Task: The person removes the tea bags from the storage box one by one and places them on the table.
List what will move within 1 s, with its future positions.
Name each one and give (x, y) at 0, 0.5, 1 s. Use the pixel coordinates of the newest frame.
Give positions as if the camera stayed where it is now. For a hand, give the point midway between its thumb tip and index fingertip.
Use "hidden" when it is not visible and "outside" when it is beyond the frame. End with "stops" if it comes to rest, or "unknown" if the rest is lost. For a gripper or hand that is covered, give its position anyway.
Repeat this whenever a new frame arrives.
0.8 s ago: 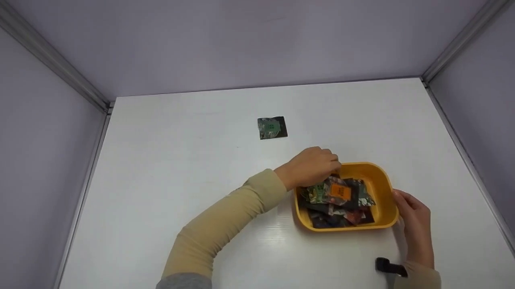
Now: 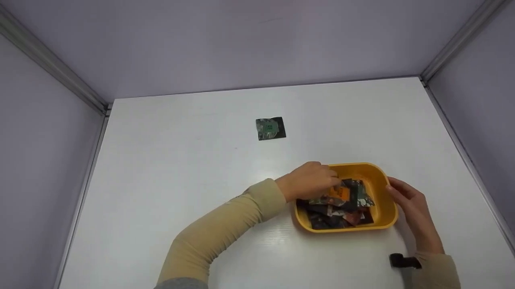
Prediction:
left hand: (333, 185) (341, 196) (343, 199)

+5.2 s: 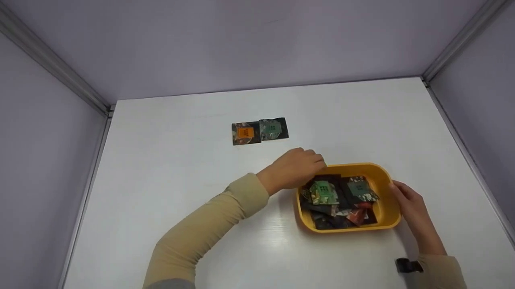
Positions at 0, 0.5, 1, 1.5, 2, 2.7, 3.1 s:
teal tea bag with white flower pattern: (360, 189) (360, 189) (367, 193) (365, 194) (368, 197) (357, 180) (312, 146)
left hand: (319, 169) (360, 189) (365, 200) (361, 210) (367, 208) (353, 175) (308, 144)

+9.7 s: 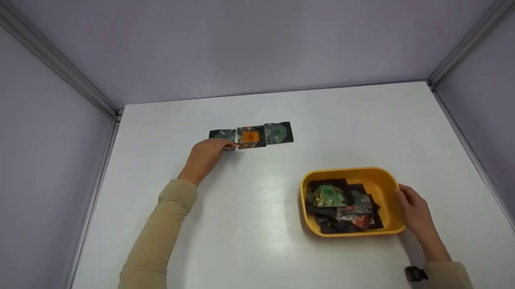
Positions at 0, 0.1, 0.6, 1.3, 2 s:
red and black tea bag: (232, 145) (227, 144) (202, 139) (196, 142) (191, 138)
left hand: (229, 144) (224, 143) (203, 138) (201, 144) (208, 140)

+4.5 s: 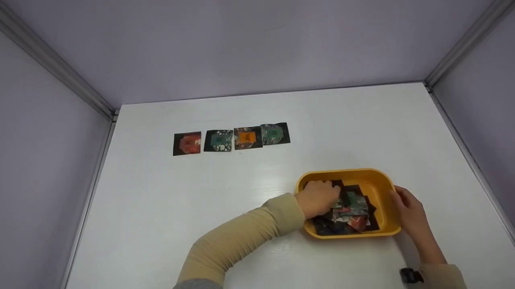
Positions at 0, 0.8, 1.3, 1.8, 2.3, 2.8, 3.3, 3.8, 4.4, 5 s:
light green and black tea bag: (336, 197) (334, 197) (318, 202) (265, 192) (214, 184) (163, 159) (162, 151) (161, 148) stops
left hand: (333, 197) (335, 199) (314, 201) (263, 190) (213, 182) (165, 158) (163, 149) (162, 152) (163, 153) (192, 140)

